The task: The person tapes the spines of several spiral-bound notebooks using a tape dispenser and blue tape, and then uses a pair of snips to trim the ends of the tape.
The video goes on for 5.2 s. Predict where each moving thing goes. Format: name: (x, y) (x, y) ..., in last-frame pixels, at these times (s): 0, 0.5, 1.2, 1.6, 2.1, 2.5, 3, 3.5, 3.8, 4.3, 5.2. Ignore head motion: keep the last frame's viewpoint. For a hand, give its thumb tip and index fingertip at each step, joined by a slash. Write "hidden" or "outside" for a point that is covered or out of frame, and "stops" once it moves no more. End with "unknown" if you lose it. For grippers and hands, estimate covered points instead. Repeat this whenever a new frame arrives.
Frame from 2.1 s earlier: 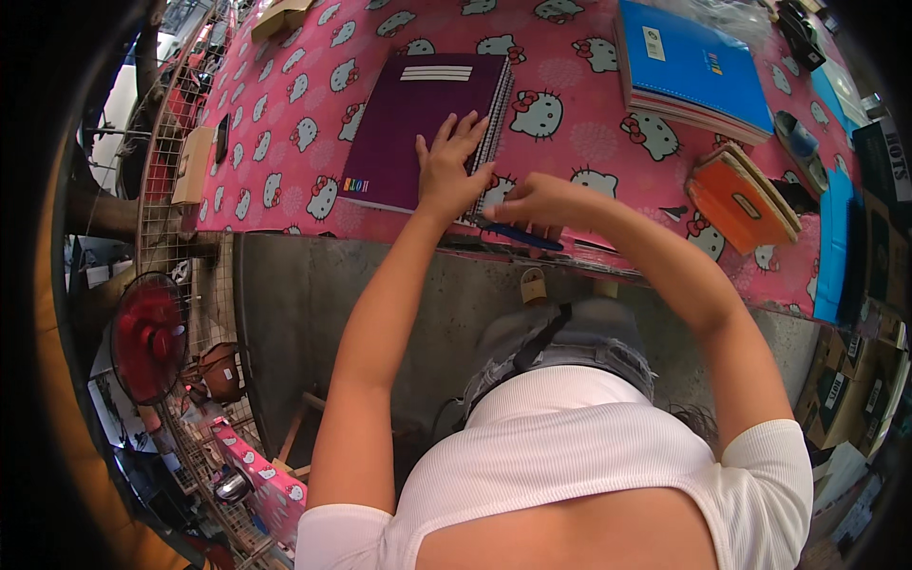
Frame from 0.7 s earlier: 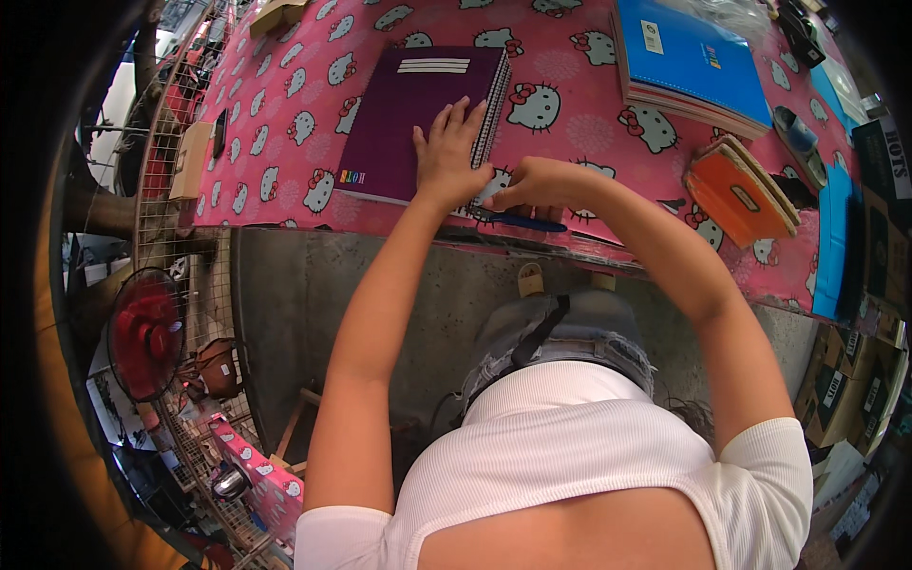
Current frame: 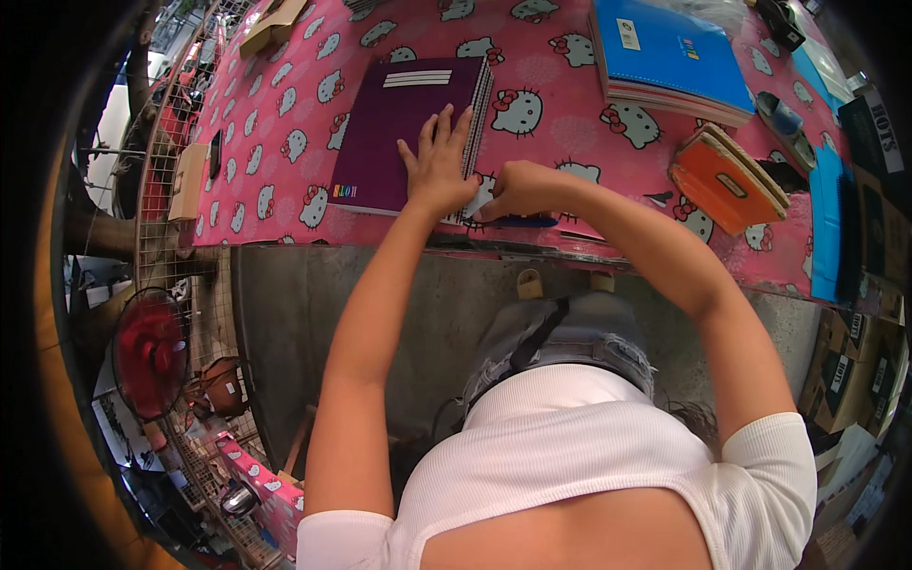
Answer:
stack of spiral notebooks with purple and blue outer covers: (410, 134) (409, 135) (411, 134) (411, 138) (411, 134) (416, 144) (407, 156) (450, 141) (446, 125) (435, 117) (443, 121)
blue-handled snips: (519, 218) (491, 213) (513, 214) (551, 185) (612, 174) (612, 174) (612, 174) (612, 174) (612, 174) (612, 174) (598, 196)
left hand: (474, 179)/(469, 108) (471, 181)/(472, 109) (469, 181)/(474, 109) (450, 150)/(416, 107) (343, 141)/(361, 156) (373, 157)/(379, 167) (398, 185)/(424, 187) (461, 155)/(500, 153) (504, 147)/(521, 153) (305, 133)/(309, 135) (361, 123)/(378, 123)
right hand: (486, 223)/(510, 211) (500, 225)/(487, 193) (487, 218)/(505, 203) (541, 207)/(562, 184) (436, 164)/(464, 158) (443, 151)/(479, 149) (451, 107)/(473, 83) (512, 145)/(529, 153) (511, 105)/(516, 108) (521, 109)/(542, 86) (586, 202)/(604, 191)

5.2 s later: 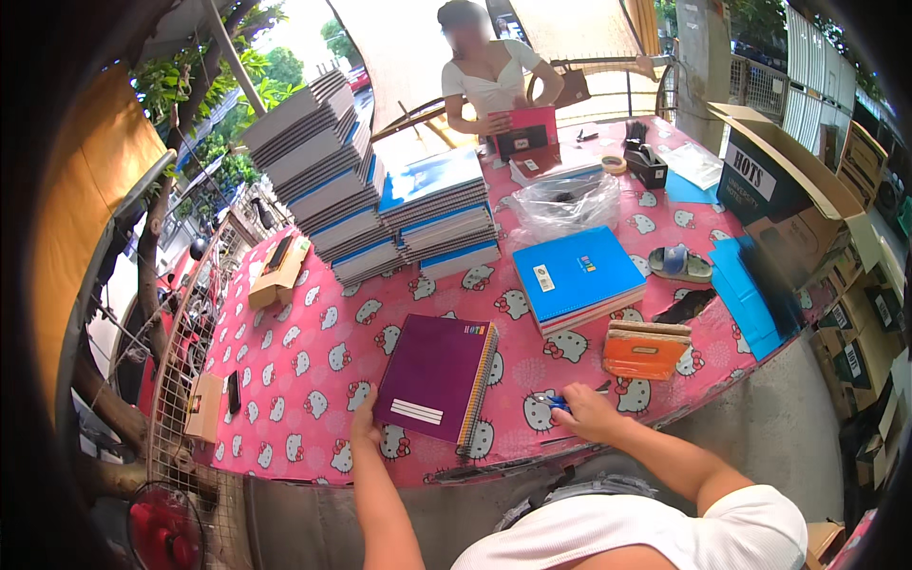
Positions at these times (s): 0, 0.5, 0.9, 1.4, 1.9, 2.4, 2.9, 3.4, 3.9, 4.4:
blue-handled snips: (560, 405) (526, 417) (522, 427) (510, 425) (492, 431) (487, 435) (493, 431) (490, 433) (498, 429) (492, 437)
left hand: (376, 385)/(388, 385) (436, 432)/(425, 433) (483, 444)/(464, 441) (478, 439)/(466, 440) stops
right hand: (555, 412)/(566, 398) (520, 427)/(530, 412) (518, 435)/(530, 421) (511, 433)/(511, 409) (495, 441)/(492, 414) (489, 443)/(513, 424) (494, 442)/(510, 410) (491, 442)/(511, 417) (499, 441)/(516, 413) (493, 448)/(519, 430)

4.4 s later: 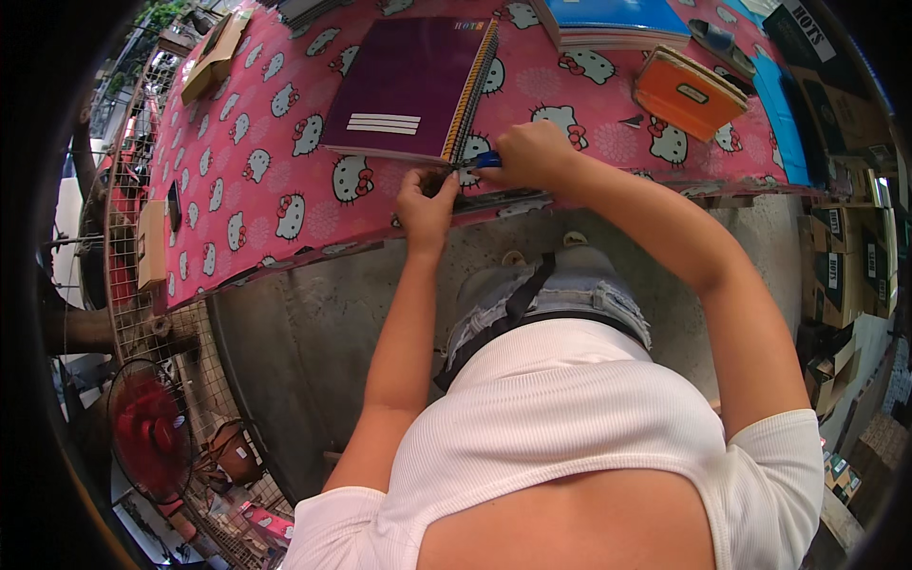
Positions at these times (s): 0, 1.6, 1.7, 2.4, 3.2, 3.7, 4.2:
blue-handled snips: (486, 160) (486, 155) (485, 156) (482, 163) (480, 166) (513, 150) (600, 128)
left hand: (452, 174)/(437, 170) (460, 177)/(441, 176) (459, 177)/(441, 176) (457, 178)/(439, 178) (456, 187)/(436, 186) (457, 205)/(440, 206) outside
right hand: (483, 180)/(517, 159) (490, 173)/(506, 134) (490, 173)/(507, 135) (490, 179)/(512, 156) (488, 182)/(507, 165) (509, 155)/(525, 146) (604, 99)/(567, 127)

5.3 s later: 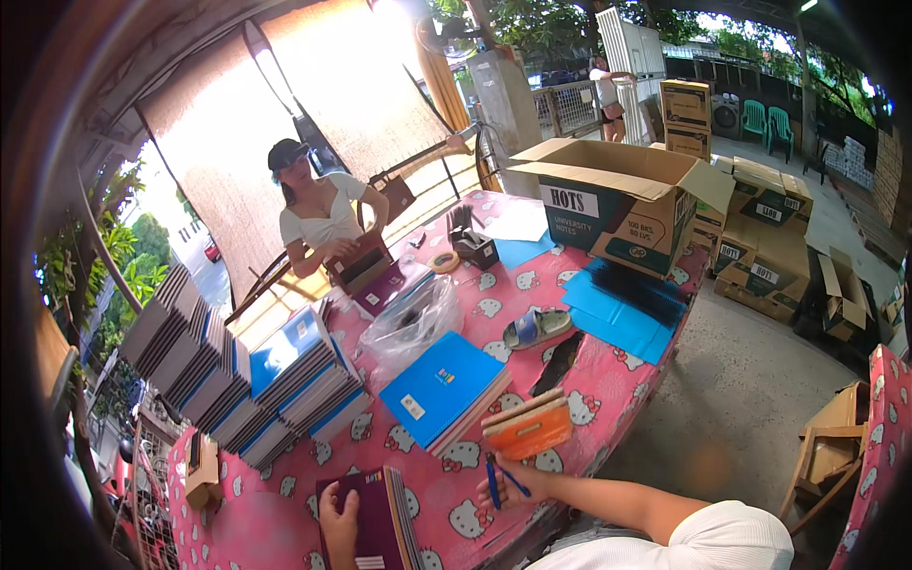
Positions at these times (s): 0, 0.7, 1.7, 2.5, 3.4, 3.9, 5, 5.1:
blue-handled snips: (502, 480) (467, 512) (450, 556) (435, 544) (439, 549) (438, 548) (434, 555) (434, 555)
left hand: (357, 492)/(339, 480) (417, 513)/(392, 485) (421, 525)/(388, 494) (420, 532)/(386, 490) stops
right hand: (500, 453)/(479, 489) (467, 516)/(472, 506) (435, 558)/(450, 550) (439, 559)/(445, 547) (446, 559)/(441, 541) (452, 552)/(427, 537) stops

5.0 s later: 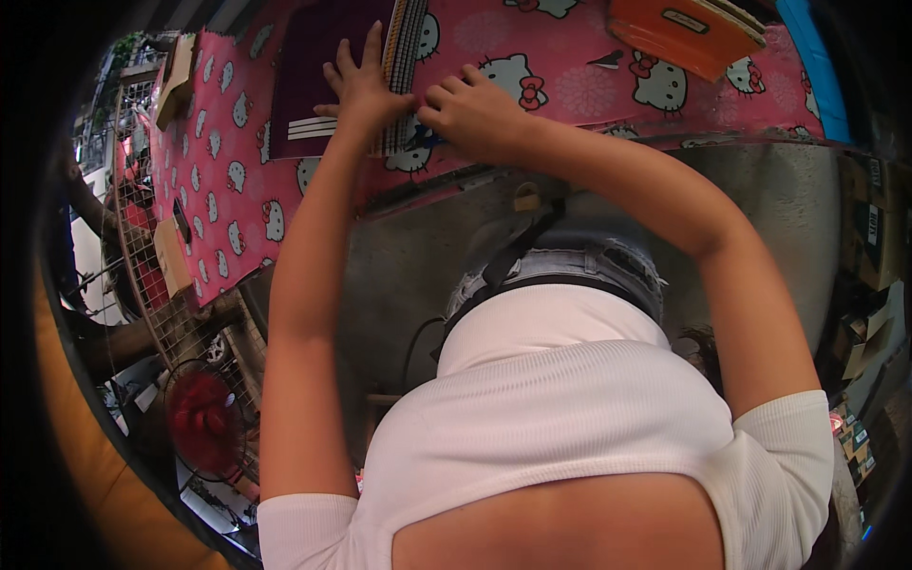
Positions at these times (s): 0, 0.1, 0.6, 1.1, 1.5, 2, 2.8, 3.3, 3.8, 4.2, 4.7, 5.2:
stack of spiral notebooks with purple and blue outer covers: (342, 71) (343, 68) (341, 75) (345, 66) (344, 68) (351, 83) (336, 78) (323, 86) (313, 19) outside hidden hidden
blue-handled snips: (422, 137) (421, 137) (417, 142) (524, 93) (818, 86) (797, 88) stops
left hand: (414, 99)/(378, 24) (414, 98)/(377, 23) (417, 100)/(377, 26) (412, 103)/(379, 23) (408, 107)/(369, 36) (281, 93)/(273, 104) (285, 127)/(304, 119) (277, 97)/(278, 79) (280, 64)/(270, 37) (323, 60)/(306, 30) unknown
right hand: (443, 144)/(427, 114) (442, 144)/(425, 115) (430, 146)/(432, 122) (523, 115)/(535, 83) (802, 83)/(820, 79) (735, 53)/(748, 31) (337, 106)/(354, 110) (392, 69)/(396, 56) (336, 37)/outside (372, 24)/outside unknown

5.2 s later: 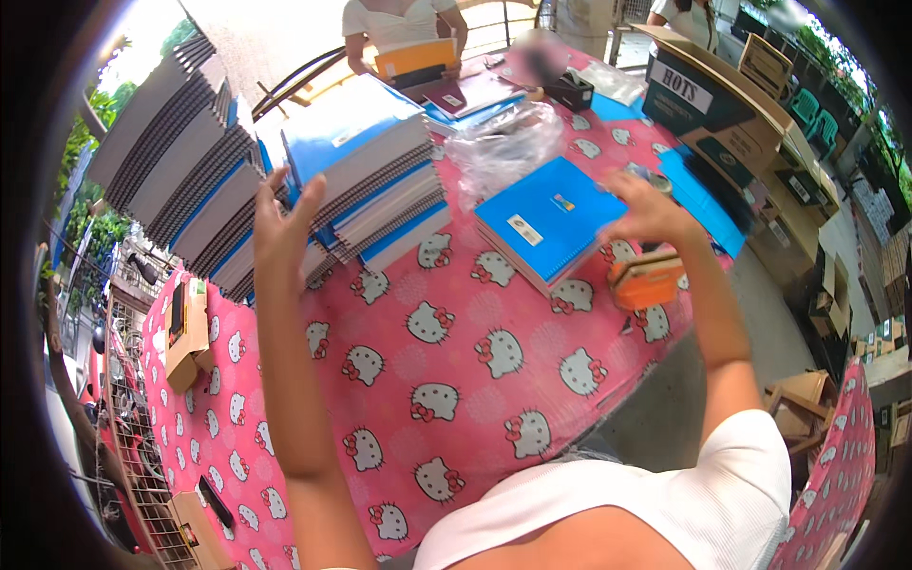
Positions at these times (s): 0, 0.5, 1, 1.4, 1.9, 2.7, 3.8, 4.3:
orange notebook holder stand: (646, 279) (612, 324) (620, 315) (637, 309) stops
light blue notebook: (550, 215) (550, 215) (542, 224) (581, 249) (569, 268) (608, 294) (648, 275) (640, 283)
black spiral binding coil: hidden hidden hidden hidden hidden hidden (709, 160) (692, 229)
left hand: (319, 190)/(281, 175) (609, 356)/(600, 309) (612, 322)/(612, 284) (595, 255)/(564, 239) (558, 289)/(550, 287) (676, 275)/(666, 225) (656, 261)/(651, 255) (677, 251)/(665, 244)
right hand: (598, 232)/(595, 181) (616, 310)/(601, 274) (573, 259)/(565, 253) (621, 213)/(611, 204) (613, 255)/(609, 228) (641, 289)/(639, 269) (694, 160)/(692, 158) (703, 234)/(699, 221)

